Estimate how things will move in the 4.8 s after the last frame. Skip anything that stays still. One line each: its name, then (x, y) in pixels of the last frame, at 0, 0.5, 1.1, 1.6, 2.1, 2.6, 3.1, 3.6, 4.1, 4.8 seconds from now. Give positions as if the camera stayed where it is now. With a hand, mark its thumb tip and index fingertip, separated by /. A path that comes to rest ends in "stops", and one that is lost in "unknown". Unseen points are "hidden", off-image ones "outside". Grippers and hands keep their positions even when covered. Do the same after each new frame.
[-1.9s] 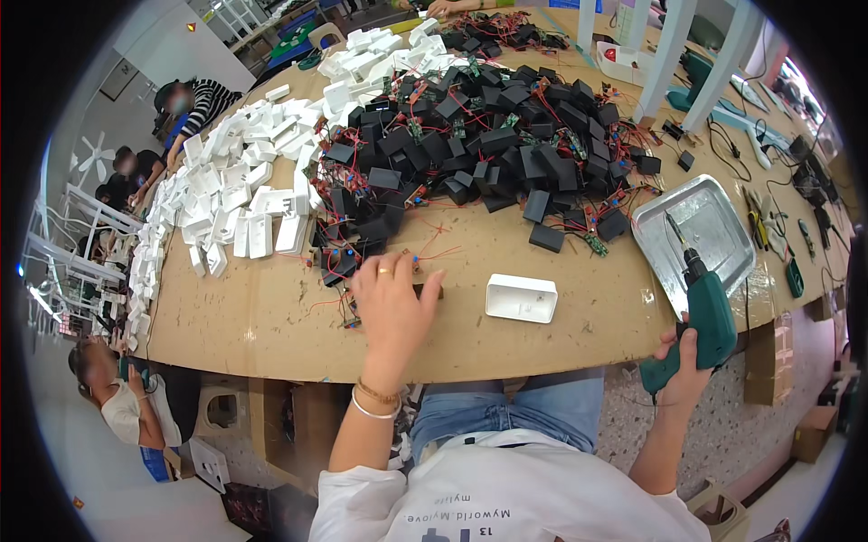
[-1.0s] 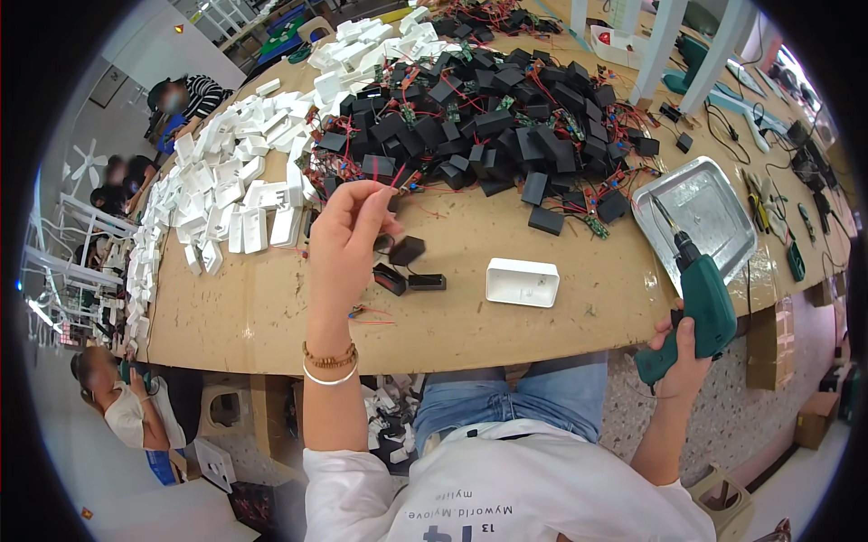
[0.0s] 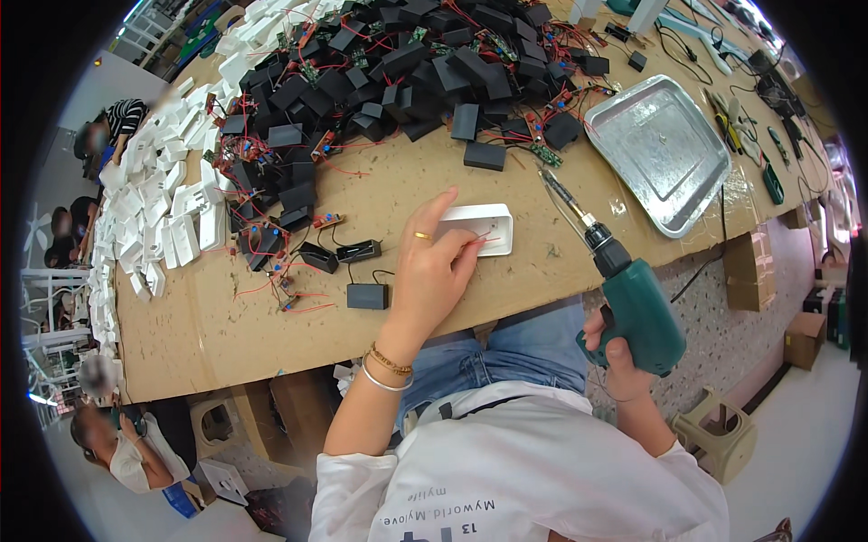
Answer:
green soldering gun: (640, 312) (626, 318) (622, 309) (617, 317) (623, 299) (608, 321) (605, 320) (601, 318) (602, 302) (605, 300)
white plastic housing: (473, 230) (469, 219) (475, 208) (489, 214) (500, 211) (489, 206) (494, 201) (501, 204) (502, 204) hidden
black battery holder with wired board: (368, 295) (363, 296) (374, 291) (374, 291) (395, 281) (385, 282) (387, 283) (389, 282) (388, 283) hidden
left hand: (476, 246)/(469, 244) (469, 243)/(456, 240) (479, 232)/(468, 226) (482, 242)/(477, 233) (504, 232)/(495, 220) (493, 223)/(483, 224) (491, 218)/(485, 215) (497, 219)/(489, 213) (498, 219)/(491, 214) unknown
right hand: (607, 343)/(602, 293) (596, 343)/(591, 314) (595, 330)/(584, 313) (587, 341)/(583, 326) (595, 325)/(590, 310) (577, 344)/(584, 322) (571, 345)/(582, 317) (565, 342)/(579, 312) (566, 331)/(577, 308) (574, 328)/(579, 302)

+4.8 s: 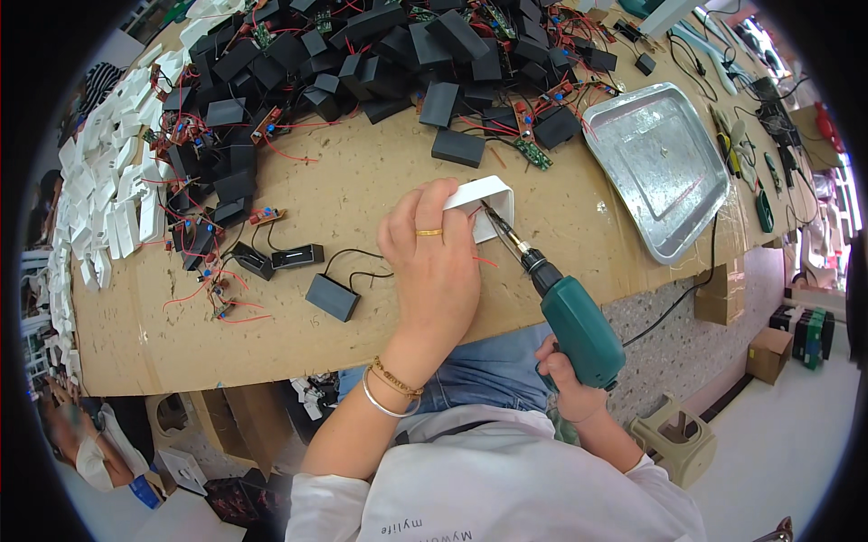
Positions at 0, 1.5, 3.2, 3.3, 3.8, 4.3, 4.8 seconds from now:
green soldering gun: (580, 327) (580, 338) (602, 354) (603, 354) (604, 356) (587, 334) (583, 327)
white plastic housing: hidden (475, 210) (474, 206) (476, 204) (490, 203) stops
black battery holder with wired board: hidden (331, 297) (340, 295) (343, 293) (352, 290) stops
right hand: (543, 358)/(549, 324) (542, 366)/(548, 346) (558, 378)/(566, 352) (564, 377)/(570, 351) (557, 378)/(568, 350) (544, 362)/(561, 332) (537, 356)/(556, 324)

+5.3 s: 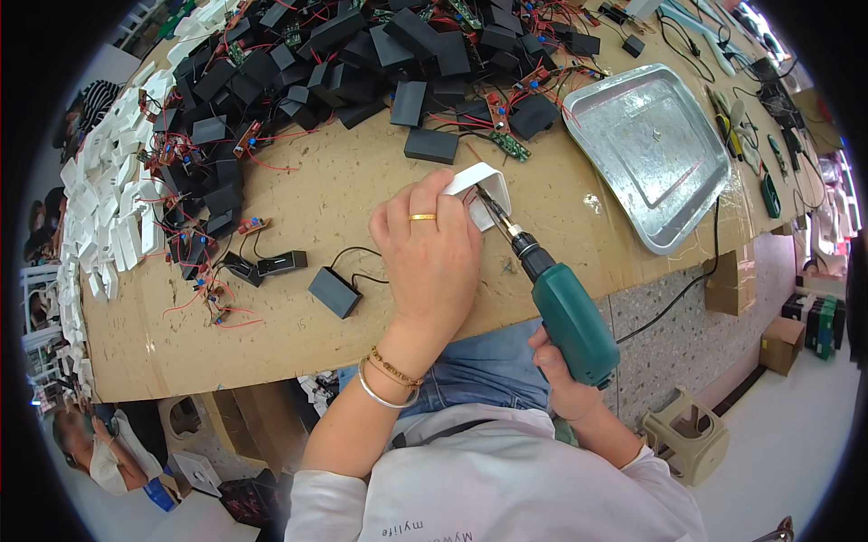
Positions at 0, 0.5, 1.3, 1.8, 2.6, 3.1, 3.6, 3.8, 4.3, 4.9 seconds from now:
green soldering gun: (572, 318) (576, 315) (582, 317) (585, 322) (608, 349) (637, 340) (602, 299) (586, 287) (613, 288) (647, 319)
white plastic housing: (472, 199) (471, 199) (471, 198) (470, 198) (472, 197) (367, 282) hidden hidden hidden hidden
white plastic housing: hidden hidden hidden hidden hidden (134, 238) (134, 238) (134, 238) (108, 243) (407, 233)
left hand: (462, 216)/(455, 203) (466, 215)/(456, 201) (465, 219)/(457, 201) (463, 219)/(455, 204) (469, 217)/(457, 201) (375, 320)/(324, 267) (221, 403)/(219, 396) (139, 262)/(128, 264) (137, 239)/(102, 249) (434, 271)/(404, 187)
right hand: (528, 349)/(547, 317) (530, 348)/(543, 327) (543, 349)/(548, 320) (542, 355)/(551, 319) (560, 373)/(559, 344) (597, 375)/(595, 318) (572, 337)/(569, 293) (554, 327)/(552, 291) (575, 318)/(569, 296) (611, 349)/(609, 303)

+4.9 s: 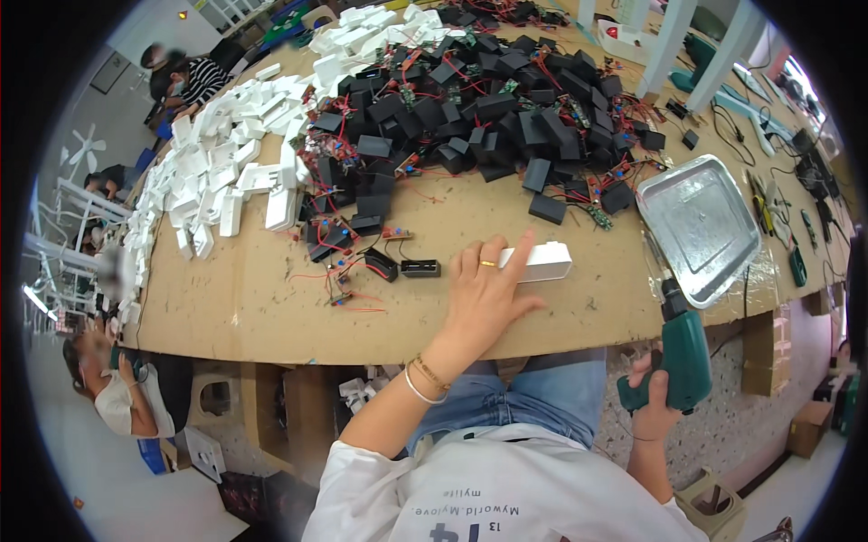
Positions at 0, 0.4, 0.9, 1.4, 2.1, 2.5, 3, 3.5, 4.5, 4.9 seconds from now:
green soldering gun: (685, 352) (673, 350) (675, 350) (524, 255) (605, 255) (571, 265) (570, 276) (675, 344) (638, 378) (642, 382)
white plastic housing: (536, 263) (524, 242) (524, 242) (528, 240) (537, 277) (535, 305) (532, 292) (554, 277) (565, 277) (564, 281)
black battery holder with wired board: (420, 268) (420, 268) hidden hidden (377, 330) (384, 333) (427, 335) (443, 334) (456, 333) (457, 333)
black battery holder with wired board: (381, 264) (387, 265) (393, 266) (400, 267) (397, 273) stops
black battery holder with wired board: (366, 225) (398, 227) (441, 231) stops
black battery holder with wired board: (373, 206) (376, 205) (411, 203) stops
left hand: (532, 304)/(529, 234) (410, 245)/(386, 232) (418, 291)/(415, 265) (448, 315)/(424, 306) (456, 292)/(452, 288) (477, 308)/(468, 296) (530, 314)/(526, 307) (549, 305)/(543, 303) (550, 292)/(550, 284) (554, 295)/(555, 287)
right hand: (657, 372)/(658, 342) (646, 369)/(647, 340) (626, 360)/(634, 339) (543, 302)/(546, 248) (579, 286)/(610, 250) (567, 295)/(591, 257) (562, 299)/(594, 262) (628, 342)/(662, 326) (601, 379)/(630, 359) (603, 381)/(633, 358)

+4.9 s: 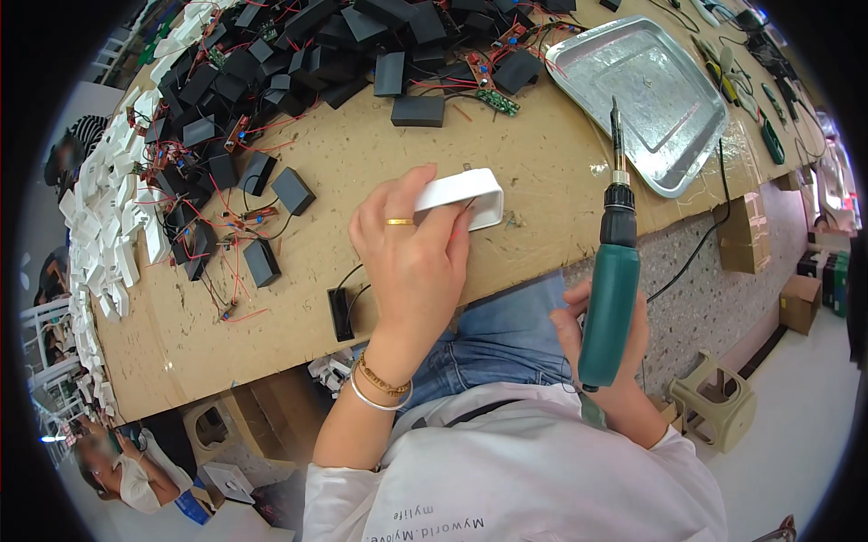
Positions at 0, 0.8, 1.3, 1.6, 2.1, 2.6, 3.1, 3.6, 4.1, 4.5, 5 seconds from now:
green soldering gun: (610, 309) (623, 370) (622, 374) (614, 380) (610, 377) (608, 368) (603, 364) (606, 354) (602, 347) (605, 344) (610, 345)
white plastic housing: (460, 201) (460, 198) (446, 195) (451, 192) (456, 186) (456, 184) (459, 196) (431, 160) (439, 160) (451, 165) (448, 173)
black battery holder with wired board: (340, 313) (340, 313) hidden hidden hidden hidden hidden hidden (353, 297) (372, 308) (347, 292)
left hand: (459, 220)/(455, 210) (456, 217)/(456, 210) (435, 243)/(431, 219) (452, 214)/(441, 214) (447, 211)/(442, 200) (452, 198)/(446, 185) (451, 212)/(441, 209) (439, 179)/(424, 177) (438, 184)/(430, 178) (468, 191)/(458, 191) (462, 196)/(451, 192)
right hand: (558, 315)/(591, 280) (557, 382)/(579, 337) (563, 381)/(582, 349) (552, 386)/(574, 352) (559, 389)/(575, 344) (548, 377)/(573, 343) (546, 375)/(567, 347) (553, 365)/(565, 336) (546, 361)/(567, 335) (548, 357)/(567, 325) (552, 357)/(575, 323)

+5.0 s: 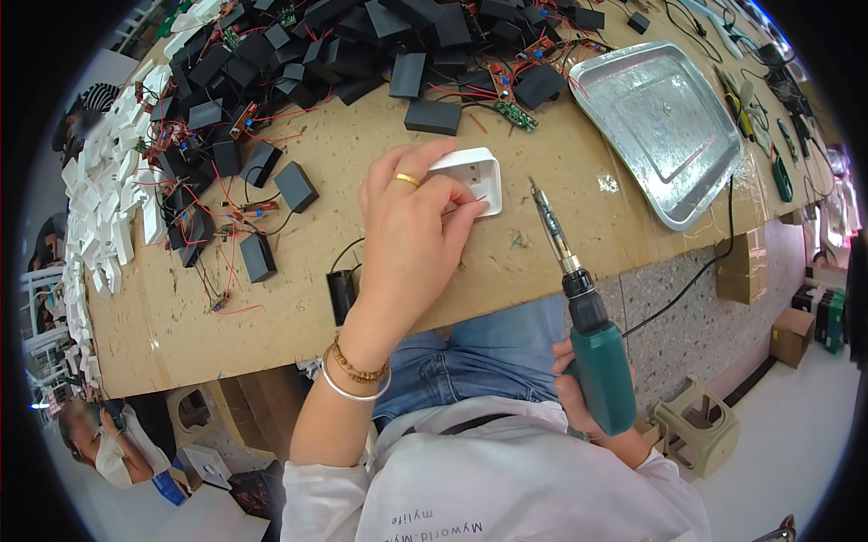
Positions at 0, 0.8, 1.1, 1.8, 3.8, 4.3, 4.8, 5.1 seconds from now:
green soldering gun: (602, 371) (602, 377) (593, 381) (607, 375) (576, 234) (639, 219) (649, 262) (656, 278)
white plastic housing: (457, 184) (451, 188) (451, 188) (436, 158) (361, 149) (361, 149) (400, 147) (425, 180)
black battery holder with wired board: (342, 297) (338, 299) (334, 303) (342, 300) hidden (368, 309) (340, 272) (327, 255)
left hand: (469, 209)/(457, 204) (450, 238)/(447, 219) (448, 239)/(435, 219) (442, 194)/(430, 187) (457, 303)/(444, 183) (365, 240)/(370, 214) (403, 170)/(383, 167) (432, 209)/(415, 203)
right hand: (543, 379)/(570, 346) (541, 383)/(568, 350) (535, 388)/(559, 359) (549, 379)/(575, 347) (466, 266)/(498, 220) (560, 208)/(577, 191) (561, 236)/(587, 222) (565, 252)/(591, 232)

